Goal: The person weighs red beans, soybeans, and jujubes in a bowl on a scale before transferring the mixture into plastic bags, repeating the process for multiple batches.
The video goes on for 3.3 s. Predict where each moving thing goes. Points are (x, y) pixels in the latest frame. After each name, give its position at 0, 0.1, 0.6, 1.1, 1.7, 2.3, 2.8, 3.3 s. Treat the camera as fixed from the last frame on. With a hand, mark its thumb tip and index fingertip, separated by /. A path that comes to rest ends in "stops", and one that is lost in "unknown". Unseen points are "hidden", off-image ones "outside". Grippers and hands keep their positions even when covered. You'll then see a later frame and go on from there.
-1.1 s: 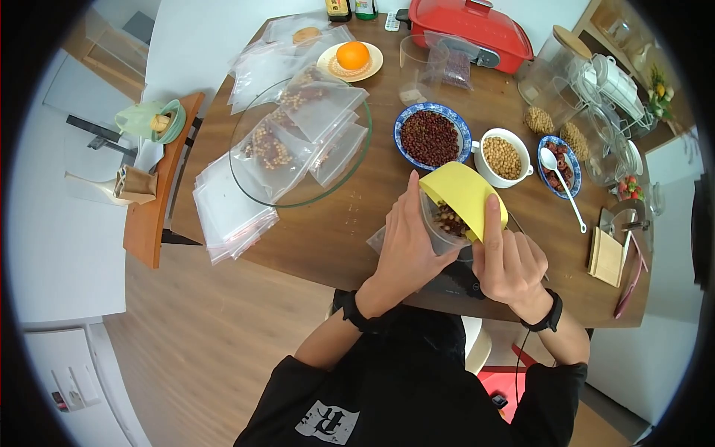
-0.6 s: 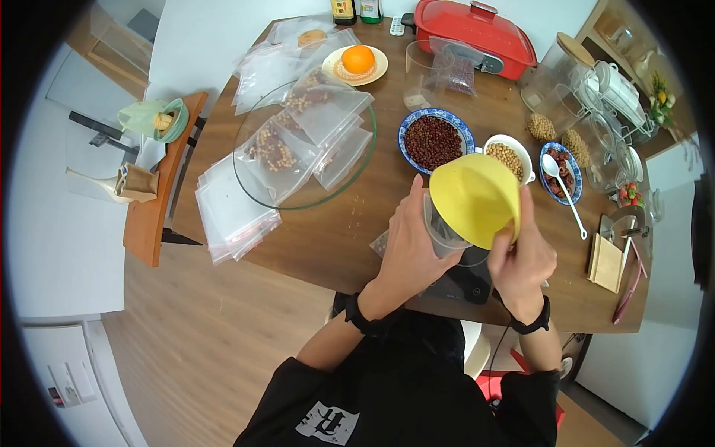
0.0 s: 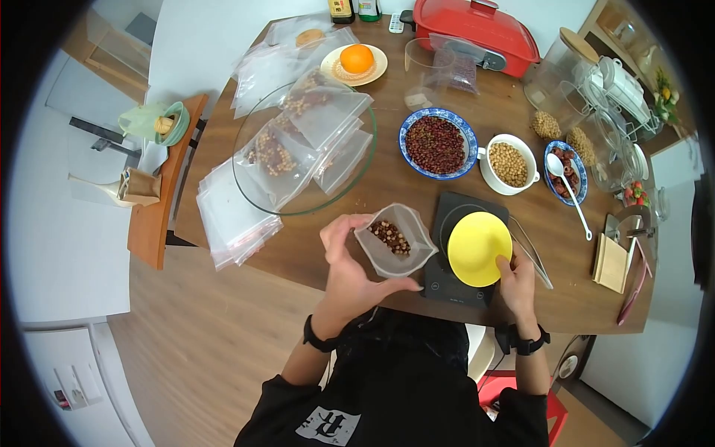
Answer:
clear zip bag of mixed beans: (395, 240) (395, 242) (391, 258) (391, 269) (395, 279) (388, 280) (358, 307) (349, 298)
left hand: (413, 279)/(343, 212) (398, 284)/(345, 210) (372, 273)/(358, 253) (360, 271)/(353, 268) (378, 290)/(377, 285) (372, 301)/(379, 291) (291, 297)/(298, 296) (292, 270)/(287, 274)
right hand: (500, 256)/(499, 243) (502, 252)/(506, 239) (430, 286)/(432, 275) (433, 283)/(429, 274) (418, 305)/(425, 301) (419, 312)/(424, 309) (438, 318)/(444, 295) (386, 317)/(373, 302)

